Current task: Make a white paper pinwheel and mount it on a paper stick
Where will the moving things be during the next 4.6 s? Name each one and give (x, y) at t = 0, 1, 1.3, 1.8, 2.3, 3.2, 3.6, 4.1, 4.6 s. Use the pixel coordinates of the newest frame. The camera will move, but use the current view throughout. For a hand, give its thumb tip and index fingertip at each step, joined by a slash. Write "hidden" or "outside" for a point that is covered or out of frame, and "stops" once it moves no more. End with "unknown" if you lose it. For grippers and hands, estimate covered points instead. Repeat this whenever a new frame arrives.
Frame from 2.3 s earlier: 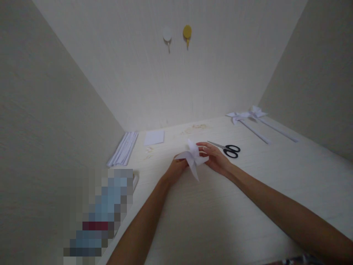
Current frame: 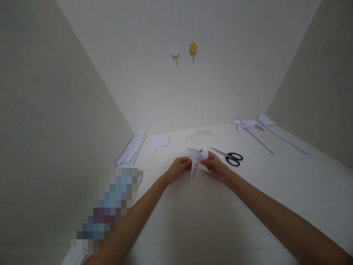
white paper pinwheel head: (198, 160) (197, 159) (197, 158) (199, 156) (203, 151) (202, 154) stops
white paper stick: hidden hidden hidden (157, 141) (185, 162) (183, 174) (193, 174) (179, 178) (174, 179)
left hand: (193, 161)/(193, 165) (138, 151)/(138, 150) (138, 154)/(139, 152) (158, 149)/(155, 148) (187, 171)/(191, 156) (184, 188)/(189, 179) (188, 167)/(192, 158) (184, 157)/(186, 152) (184, 156)/(189, 153)
right hand: (200, 163)/(199, 155) (198, 163)/(198, 156) (198, 163)/(198, 156) (200, 161)/(199, 153) (204, 156)/(204, 150) (202, 159)/(203, 151) stops

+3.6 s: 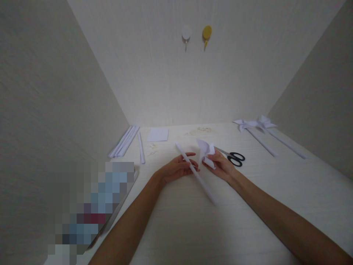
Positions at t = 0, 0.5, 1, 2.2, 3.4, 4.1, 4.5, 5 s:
white paper pinwheel head: (206, 152) (206, 152) (206, 153) (204, 153) (200, 156) stops
white paper stick: (195, 173) (179, 176) (174, 177) (175, 183) (174, 186) stops
left hand: (191, 165)/(195, 155) (186, 154)/(188, 149) (186, 153)/(190, 150) (192, 162)/(195, 154) (194, 165)/(197, 158) (194, 165)/(192, 160) stops

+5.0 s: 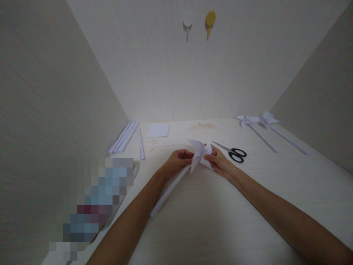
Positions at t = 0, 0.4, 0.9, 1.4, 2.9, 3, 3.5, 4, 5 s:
white paper pinwheel head: (200, 153) (200, 154) (200, 154) (199, 154) (200, 153) (199, 153) (198, 149) (170, 134) (185, 128)
white paper stick: (174, 183) (174, 183) (174, 183) (174, 183) (174, 184) (174, 183) (174, 182) (179, 169) (185, 166)
left hand: (195, 162)/(193, 158) (195, 163)/(193, 159) (195, 163)/(193, 159) (195, 163)/(193, 159) (195, 163)/(193, 158) (195, 162)/(193, 158) (193, 158)/(192, 151) (175, 143)/(172, 140) (187, 150)/(187, 145)
right hand: (203, 157)/(204, 149) (203, 158)/(204, 148) (203, 158)/(204, 149) (203, 158)/(205, 149) (203, 157)/(205, 149) (203, 156)/(204, 148) (208, 151)/(203, 144) (203, 177)/(193, 174) (202, 187)/(185, 180)

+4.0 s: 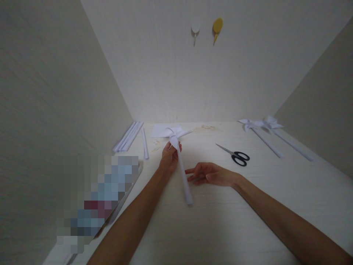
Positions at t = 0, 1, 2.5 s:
white paper pinwheel head: (174, 135) (189, 129) (187, 131)
white paper stick: (183, 169) (188, 167) (193, 168)
left hand: (179, 144)/(176, 140) (191, 151)/(191, 146) (194, 152)/(192, 148)
right hand: (207, 178)/(196, 175) (205, 188)/(189, 181) (202, 183)/(201, 179)

